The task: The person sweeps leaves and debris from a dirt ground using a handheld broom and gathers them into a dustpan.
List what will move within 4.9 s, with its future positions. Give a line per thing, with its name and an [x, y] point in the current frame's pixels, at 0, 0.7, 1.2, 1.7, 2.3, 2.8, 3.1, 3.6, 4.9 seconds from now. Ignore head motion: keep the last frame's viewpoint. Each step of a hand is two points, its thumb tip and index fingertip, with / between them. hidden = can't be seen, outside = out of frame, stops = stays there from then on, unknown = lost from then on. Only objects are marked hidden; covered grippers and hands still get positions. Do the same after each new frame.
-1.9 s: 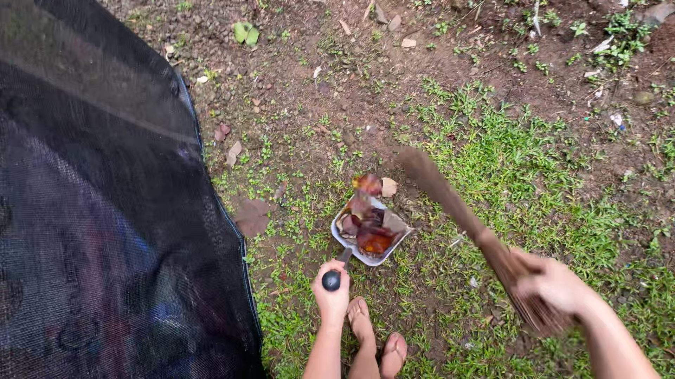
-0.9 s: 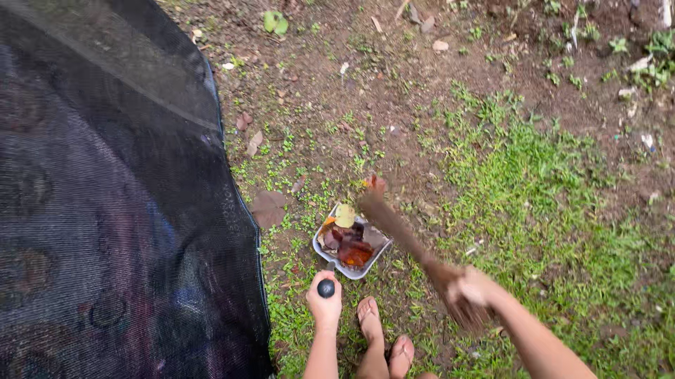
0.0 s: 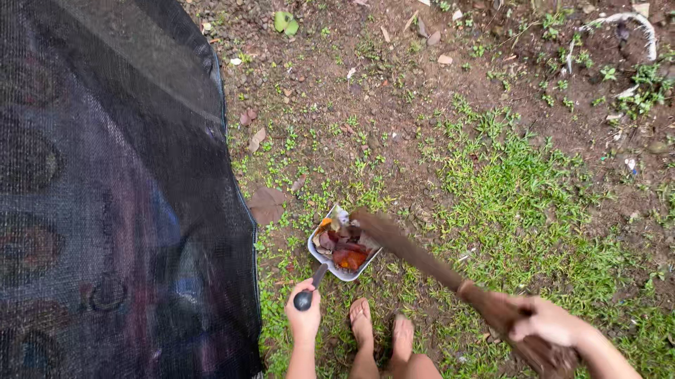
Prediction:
brown stick broom: [462, 287] [431, 294] [405, 279] [387, 206] [368, 209] [426, 269] [392, 260] [451, 281] [443, 316]
long-handled gray dustpan: [344, 245] [335, 268] [324, 282] [309, 300] [321, 303] [326, 313] [330, 318] [331, 329] [326, 325]
yellow leaf: [341, 216] [331, 239] [326, 257] [321, 275] [321, 275] [321, 275] [321, 275] [343, 328] [292, 297]
reddish-tan leaf: hidden hidden [382, 258] [382, 258] [382, 258] [382, 258] [382, 258] [382, 258] [359, 274]
large dull brown leaf: [267, 205] [267, 205] [267, 205] [267, 205] [303, 241] [307, 259] [310, 270] [317, 328] [317, 319]
left hand: [317, 292]/[313, 289] [316, 327]/[311, 323] [320, 338]/[314, 338] [305, 361]/[300, 364] [334, 331]/[327, 332] [337, 378]/[331, 376] [351, 365]/[344, 365] outside [312, 361]/[307, 361]
right hand: [511, 331]/[488, 288] [482, 337]/[460, 297] [441, 302]/[426, 277] [416, 238]/[410, 227] [398, 235]/[392, 220] [487, 285]/[451, 260] [429, 285]/[417, 265] [509, 306]/[475, 272] [492, 343]/[467, 311]

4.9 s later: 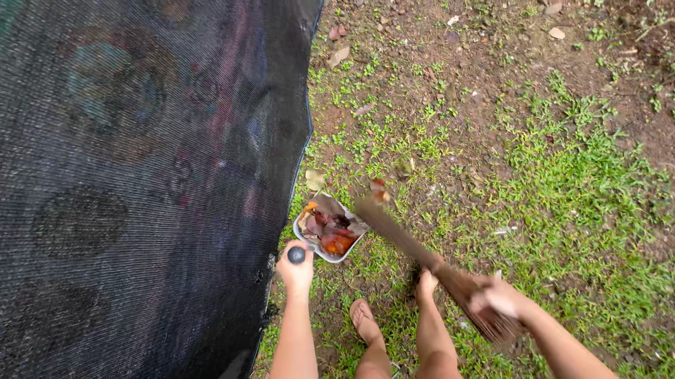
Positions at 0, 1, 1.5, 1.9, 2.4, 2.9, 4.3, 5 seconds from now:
brown stick broom: [437, 267] [422, 240] [411, 289] [384, 236] [399, 216] [407, 215] [379, 211] [442, 251]
long-handled gray dustpan: [330, 228] [323, 256] [313, 286] [310, 287] [309, 284] [309, 287] [302, 271] [346, 202]
yellow leaf: [314, 180] [313, 186] [301, 209] [294, 223] [294, 223] [294, 223] [290, 230] [342, 173]
reddish-tan leaf: [379, 191] [318, 234] [298, 262] [299, 261] [297, 261] [297, 263] [291, 247] hidden
large dull brown leaf: [329, 206] [307, 235] hidden hidden hidden hidden hidden hidden
left hand: [308, 252]/[304, 250] [310, 319]/[304, 311] [319, 325]/[314, 322] [318, 319]/[311, 316] [315, 316]/[309, 314] [314, 321]/[308, 320] [310, 302]/[304, 298] [329, 254]/[326, 252]
right hand: [474, 303]/[462, 274] [467, 274]/[445, 241] [463, 304]/[441, 283] [416, 268]/[405, 245] [429, 249]/[425, 227] [443, 248]/[432, 224] [406, 241]/[401, 217] [483, 294]/[466, 255]

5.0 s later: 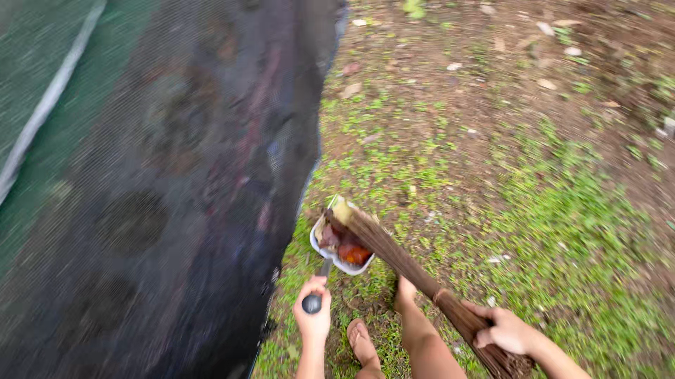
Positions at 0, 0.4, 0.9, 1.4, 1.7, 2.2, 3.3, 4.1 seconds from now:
brown stick broom: [437, 294] [462, 265] [463, 172] [419, 98] [384, 114] [429, 125] [387, 105] [438, 140]
long-handled gray dustpan: [344, 240] [391, 183] [372, 148] [359, 137] [350, 127] [342, 120] [344, 125] [349, 83]
yellow leaf: [342, 212] [399, 153] [366, 127] [349, 117] [340, 108] hidden hidden hidden
small reddish-brown leaf: [350, 69] [350, 69] [350, 69] [350, 69] [350, 69] [350, 69] [329, 104] hidden
left hand: [325, 292]/[322, 290] [348, 215]/[343, 211] [338, 188]/[332, 186] [356, 166]/[352, 163] [362, 145]/[357, 143] [347, 147]/[342, 144] [356, 147]/[350, 144] [313, 102]/[308, 91]
right hand: [477, 342]/[460, 300] [482, 320]/[485, 280] [490, 216]/[486, 181] [432, 122]/[434, 104] [401, 131]/[395, 122] [468, 134]/[448, 125] [408, 124]/[400, 111] [467, 171]/[460, 147]

